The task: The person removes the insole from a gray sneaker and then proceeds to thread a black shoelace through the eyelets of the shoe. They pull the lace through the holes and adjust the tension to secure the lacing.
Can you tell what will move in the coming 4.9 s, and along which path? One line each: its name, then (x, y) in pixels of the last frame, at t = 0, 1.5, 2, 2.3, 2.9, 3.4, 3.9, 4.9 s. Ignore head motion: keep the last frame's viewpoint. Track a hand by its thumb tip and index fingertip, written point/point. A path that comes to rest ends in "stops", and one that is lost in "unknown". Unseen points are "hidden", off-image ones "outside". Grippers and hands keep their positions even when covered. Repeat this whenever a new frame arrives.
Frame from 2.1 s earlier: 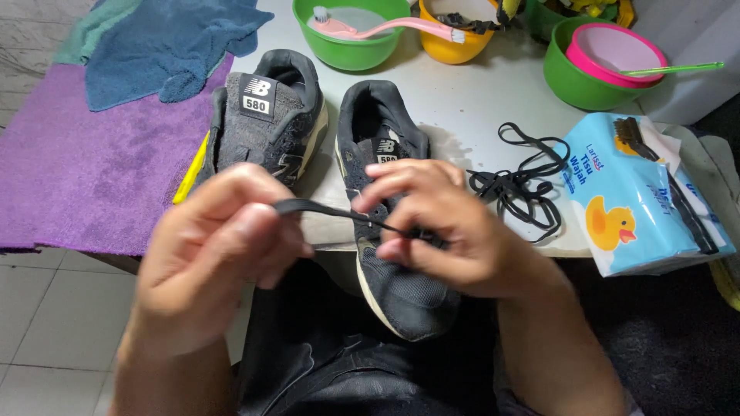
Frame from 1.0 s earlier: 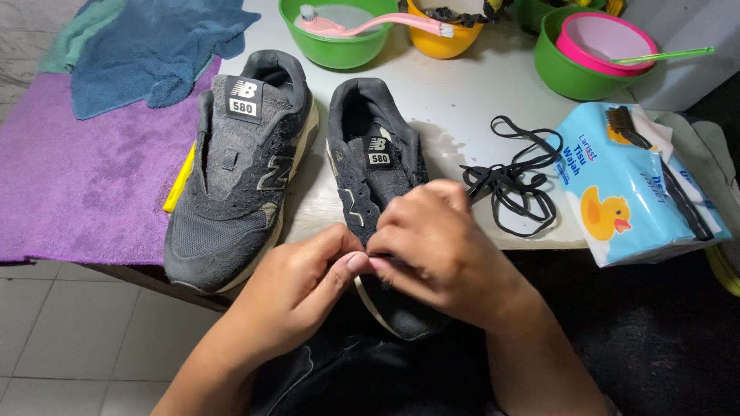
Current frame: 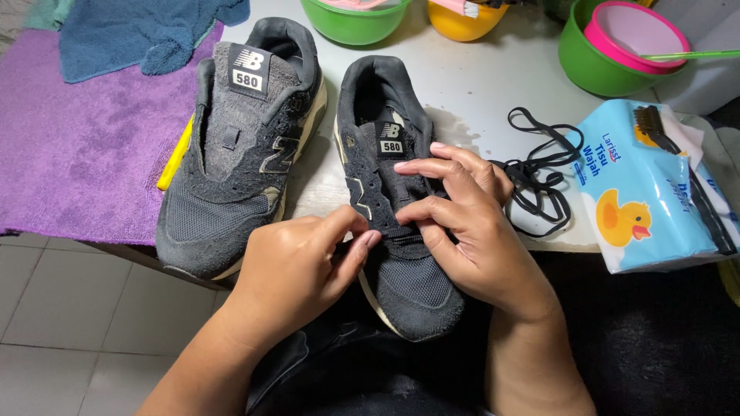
gray New Balance sneaker: (395, 196) (403, 200) (405, 202) (405, 202) (407, 197) (410, 189) (403, 192) (411, 190)
black shoelace: (391, 235) (404, 235) (405, 235) (396, 236) (415, 229) (439, 179) (409, 228) (434, 200)
left hand: (373, 237)/(357, 236) (388, 239)/(373, 234) (377, 238)/(370, 235) (375, 253)/(379, 231) (396, 225)/(385, 222) (383, 222)/(375, 219) (373, 215)/(370, 228) (376, 214)/(373, 227)
right hand: (421, 216)/(399, 226) (407, 209)/(402, 212) (402, 213)/(403, 213) (401, 216)/(397, 213) (401, 212)/(397, 210) (638, 47)/(640, 39) (401, 214)/(398, 209) (598, 69)/(598, 50)

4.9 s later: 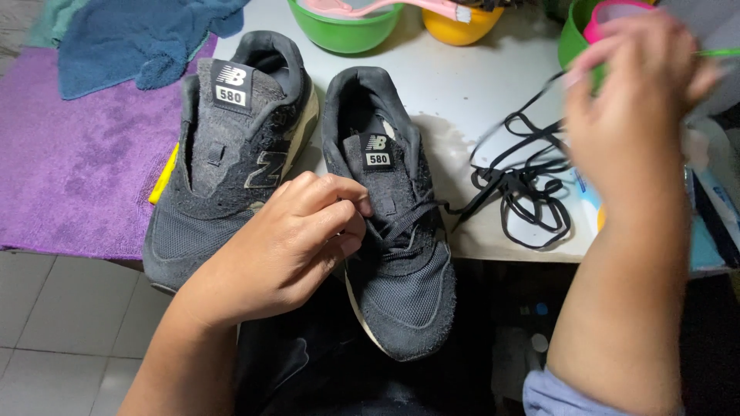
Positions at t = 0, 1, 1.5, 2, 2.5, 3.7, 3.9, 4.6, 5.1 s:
gray New Balance sneaker: (385, 208) (389, 213) (390, 211) (400, 223) (400, 223) (389, 207) (391, 204) (386, 207) (385, 207)
black shoelace: (422, 210) (424, 180) (430, 200) (451, 182) (432, 207) stops
left hand: (350, 233)/(350, 245) (368, 230)/(373, 232) (399, 215)/(366, 210) (432, 175)/(431, 156) (235, 190)/(280, 238) (409, 220)/(398, 216) (411, 217)/(406, 213) (416, 225)/(412, 219) (408, 213)/(407, 221)
right hand: (586, 74)/(585, 55) (481, 100)/(487, 108) (440, 218)/(441, 201) (467, 185)/(469, 158) (633, 110)/(622, 139) (442, 230)/(443, 215) (443, 227)/(440, 220) (438, 223)/(446, 221) (373, 305)/(373, 292)

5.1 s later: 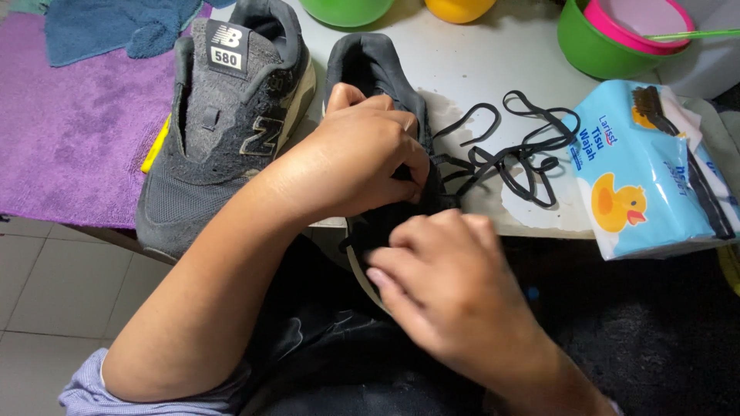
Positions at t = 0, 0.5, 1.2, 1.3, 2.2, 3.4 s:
black shoelace: (437, 176) (440, 176) (435, 194) (421, 206) (440, 177) (382, 208)
left hand: (411, 186)/(410, 194) (412, 183)/(409, 192) (412, 185)/(410, 192) (411, 188)/(410, 192) (424, 182)/(405, 187) (213, 152)/(218, 161)
right hand: (377, 269)/(377, 258) (380, 255)/(379, 256) (409, 266)/(404, 271) (426, 249)/(423, 268) (438, 202)/(458, 216) (413, 206)/(423, 212)

